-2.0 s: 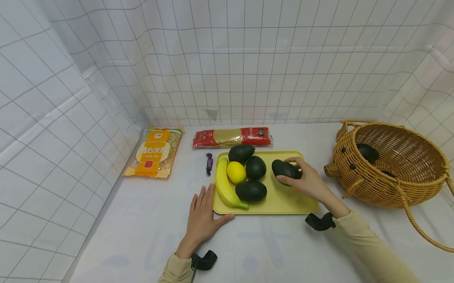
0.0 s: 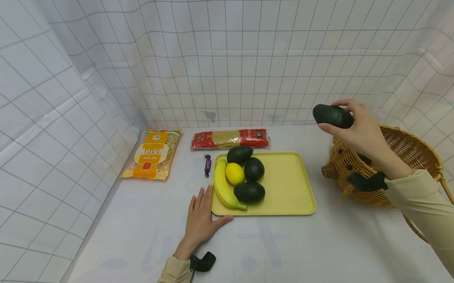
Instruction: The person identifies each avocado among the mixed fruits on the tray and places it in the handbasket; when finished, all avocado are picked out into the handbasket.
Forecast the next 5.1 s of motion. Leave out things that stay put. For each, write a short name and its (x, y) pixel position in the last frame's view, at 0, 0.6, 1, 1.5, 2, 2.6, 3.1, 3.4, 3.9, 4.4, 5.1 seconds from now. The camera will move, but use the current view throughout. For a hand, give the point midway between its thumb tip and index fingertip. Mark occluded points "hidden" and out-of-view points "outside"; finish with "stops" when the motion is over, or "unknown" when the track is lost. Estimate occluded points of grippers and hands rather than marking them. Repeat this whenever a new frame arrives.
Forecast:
dark green avocado: (333, 116) (371, 116) (387, 121) (392, 133) (384, 144) (378, 167) stops
right hand: (320, 116) (358, 113) (375, 116) (382, 126) (375, 133) (353, 137) (302, 155) (280, 163) (255, 175) (247, 185) (242, 190)

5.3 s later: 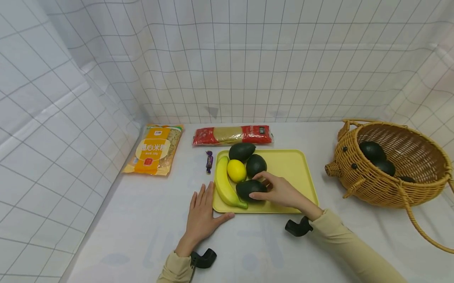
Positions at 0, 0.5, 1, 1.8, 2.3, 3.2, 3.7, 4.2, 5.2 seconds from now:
dark green avocado: (252, 190) (259, 191) (269, 192) (277, 185) (283, 169) (310, 136) (329, 128) (364, 122) (395, 132)
right hand: (245, 188) (253, 189) (259, 189) (266, 180) (273, 164) (302, 130) (322, 122) (356, 118) (387, 123)

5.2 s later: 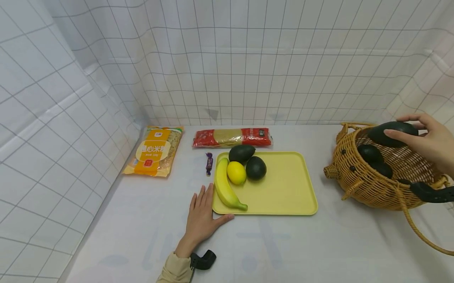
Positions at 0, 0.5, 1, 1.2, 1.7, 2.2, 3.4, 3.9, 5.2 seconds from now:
dark green avocado: (392, 134) (393, 140) (390, 146) (390, 147) hidden hidden hidden hidden hidden
right hand: (384, 126) (387, 130) (385, 135) (385, 137) (387, 140) (367, 137) (282, 147) (261, 151) (244, 160)

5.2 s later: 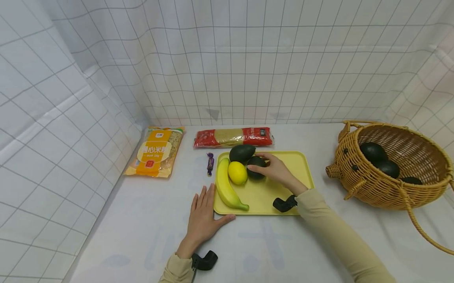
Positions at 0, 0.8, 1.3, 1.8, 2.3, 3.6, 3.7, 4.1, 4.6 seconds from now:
dark green avocado: (257, 167) (258, 169) (260, 172) (262, 175) (266, 179) (305, 143) (313, 138) (345, 125) (380, 119)
right hand: (245, 160) (245, 164) (247, 166) (251, 172) (255, 175) (292, 139) (299, 135) (334, 119) (368, 111)

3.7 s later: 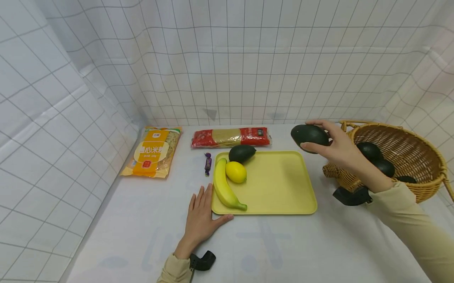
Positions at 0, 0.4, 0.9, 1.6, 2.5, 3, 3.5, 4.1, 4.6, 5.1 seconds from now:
dark green avocado: (310, 138) (341, 125) (376, 119) (400, 127) (392, 139) (380, 164) stops
right hand: (297, 135) (331, 119) (364, 111) (393, 118) (386, 130) (383, 133) (339, 141) (274, 147) (244, 147) (231, 149)

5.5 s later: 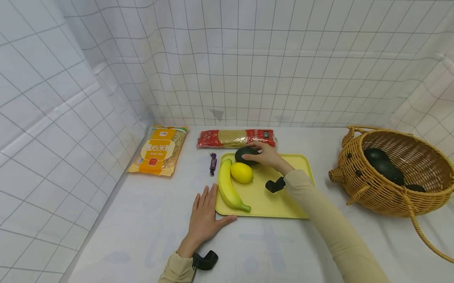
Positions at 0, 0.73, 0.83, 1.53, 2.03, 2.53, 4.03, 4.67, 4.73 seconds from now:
dark green avocado: (248, 156) (264, 162) (266, 165) (277, 177) (286, 182) (295, 169) (378, 126) (402, 133) (402, 134)
right hand: (237, 152) (250, 157) (252, 159) (263, 171) (272, 176) (280, 162) (366, 116) (390, 120) (391, 122)

